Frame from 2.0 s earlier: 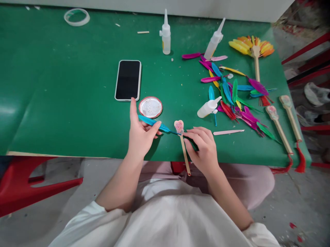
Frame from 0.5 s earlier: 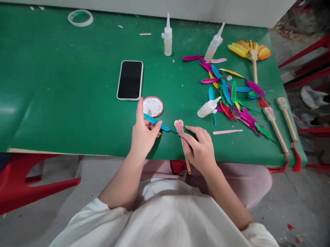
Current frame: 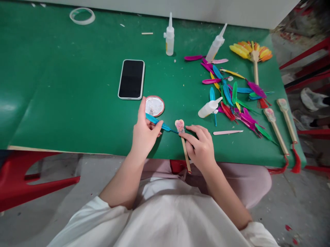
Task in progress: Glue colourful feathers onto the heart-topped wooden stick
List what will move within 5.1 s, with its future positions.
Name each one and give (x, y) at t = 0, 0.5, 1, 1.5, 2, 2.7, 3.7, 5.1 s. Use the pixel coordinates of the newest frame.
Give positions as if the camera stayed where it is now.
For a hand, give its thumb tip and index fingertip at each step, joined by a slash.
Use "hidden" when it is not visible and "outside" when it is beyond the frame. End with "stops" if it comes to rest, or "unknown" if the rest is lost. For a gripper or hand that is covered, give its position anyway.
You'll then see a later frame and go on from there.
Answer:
blue feather: (159, 123) (160, 125) (155, 121) (155, 121) (154, 121) (152, 120) (153, 118) (157, 116)
left hand: (162, 123)/(143, 99) (157, 125)/(154, 112) (172, 135)/(180, 133) (173, 135)/(179, 133) (174, 134)/(180, 131) (175, 133)/(180, 132) (170, 130)/(180, 128) (171, 131)/(178, 131)

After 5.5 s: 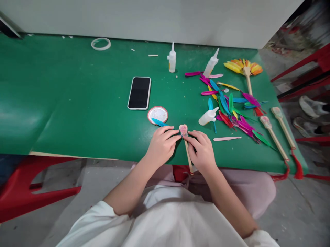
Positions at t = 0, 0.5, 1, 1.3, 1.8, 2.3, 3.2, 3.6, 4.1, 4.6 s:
heart-topped wooden stick: (187, 149) (188, 150) (187, 149) (188, 150) (189, 153) (187, 155) (184, 161) (184, 162) (180, 166) (180, 165)
blue feather: (161, 124) (162, 124) (162, 124) (162, 124) (166, 126) (168, 129) (164, 135) stops
blue feather: (211, 107) (211, 107) (211, 107) (208, 108) (253, 103) (241, 131) (205, 134) (205, 133) (201, 134) (208, 134)
left hand: (174, 139)/(182, 137) (174, 139)/(184, 136) (176, 140)/(188, 136) (176, 141)/(189, 134) (181, 147)/(192, 143) (183, 158)/(192, 156) (178, 160)/(187, 157) (177, 161)/(187, 159) (172, 164)/(184, 163) (173, 164)/(184, 164)
right hand: (191, 143)/(183, 137) (190, 143)/(183, 136) (218, 126)/(217, 130) (211, 119)/(214, 119) (242, 112)/(248, 107) (229, 129)/(223, 129) (198, 135)/(198, 125) (197, 136)/(197, 129) (193, 138)/(194, 133) (200, 135)/(201, 132)

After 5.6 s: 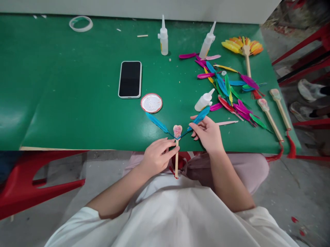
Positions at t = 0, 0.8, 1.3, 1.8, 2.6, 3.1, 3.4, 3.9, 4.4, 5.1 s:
blue feather: (159, 124) (157, 126) (157, 126) (157, 126) (157, 125) (157, 124) (159, 123) (159, 123) (160, 122) (170, 124)
blue feather: (198, 119) (197, 120) (194, 119) (195, 119) (196, 120) (197, 122) (199, 122) (199, 121) (202, 121) (191, 129)
left hand: (170, 151)/(180, 150) (170, 151)/(180, 150) (171, 152)/(180, 149) (173, 150)/(179, 149) (173, 152)/(181, 148) (167, 148)/(177, 141) (169, 148)/(179, 141) (169, 148)/(180, 141) (169, 148)/(180, 142) (196, 135)/(202, 112)
right hand: (191, 123)/(190, 119) (190, 123)/(190, 118) (188, 122)/(190, 117) (198, 126)/(207, 110) (191, 140)/(181, 136) (188, 140)/(177, 138) (187, 140)/(176, 138) (185, 139)/(176, 139) (189, 134)/(183, 130) (198, 128)/(198, 127)

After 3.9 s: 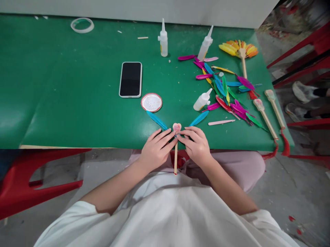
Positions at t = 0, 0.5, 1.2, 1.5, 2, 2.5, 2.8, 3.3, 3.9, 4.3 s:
blue feather: (159, 122) (160, 121) (170, 123) stops
blue feather: (197, 120) (200, 120) (190, 126) (170, 113) (164, 106) (164, 106) (163, 106) (162, 108) (164, 111) (163, 112)
small glue bottle with yellow label: (202, 101) (202, 101) (202, 101) (202, 101) (198, 50) (200, 44) (203, 37) (202, 44) (198, 53) (198, 53)
left hand: (168, 146)/(179, 139) (169, 146)/(179, 140) (194, 132)/(200, 110) (185, 102)/(186, 104) (176, 90)/(178, 91) (176, 91)/(177, 94) (176, 92)/(178, 93) (175, 93)/(179, 93) (177, 99)/(181, 97) (177, 98)/(181, 97)
right hand: (184, 137)/(175, 138) (188, 133)/(182, 128) (196, 125)/(197, 124) (211, 108)/(219, 94) (194, 62)/(190, 52) (192, 58)/(198, 44) (194, 36)/(202, 40) (197, 25)/(208, 49) (198, 29)/(211, 56) (199, 27)/(212, 56)

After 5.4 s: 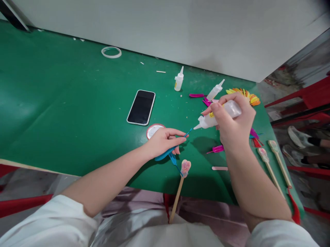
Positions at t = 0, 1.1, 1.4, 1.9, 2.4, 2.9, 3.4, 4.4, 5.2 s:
small glue bottle with yellow label: (219, 115) (208, 119) (208, 121) (229, 115) (216, 115) stops
right hand: (211, 102)/(219, 107) (190, 123)/(198, 103) (189, 127)/(191, 106) (224, 105)/(217, 117) (231, 91)/(210, 112) (233, 94)/(208, 113) (234, 98)/(209, 115) (231, 92)/(210, 111) (233, 92)/(211, 112)

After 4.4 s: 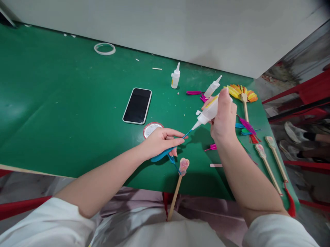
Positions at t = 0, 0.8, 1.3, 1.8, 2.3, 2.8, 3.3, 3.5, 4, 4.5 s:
heart-topped wooden stick: (177, 188) (177, 188) (177, 188) (177, 188) (177, 188) (177, 188) (177, 188) (177, 188) (176, 189) (188, 168)
blue feather: (172, 160) (172, 160) (172, 160) (172, 160) (172, 160) (172, 160) (172, 160) (171, 156) (170, 151) (174, 139)
blue feather: (167, 151) (167, 151) (167, 151) (172, 142) (184, 153) (177, 148) (192, 155) (201, 172) (228, 139) (225, 133)
small glue bottle with yellow label: (210, 110) (211, 110) (213, 107) (264, 91) (203, 116) stops
left hand: (185, 142)/(187, 139) (186, 142)/(187, 139) (186, 142)/(188, 139) (185, 140)/(182, 141) (192, 156)/(194, 154) (187, 149)/(188, 148) (192, 158)/(192, 154) (199, 171)/(202, 171) (171, 197)/(179, 195) (186, 173)/(192, 168)
right hand: (226, 88)/(206, 109) (229, 88)/(207, 109) (202, 100)/(208, 109) (254, 103)/(258, 93) (194, 121)/(201, 115) (213, 136)/(205, 120) (199, 150)/(189, 163) (192, 150)/(187, 160) (228, 137)/(227, 140) (221, 132)/(222, 133)

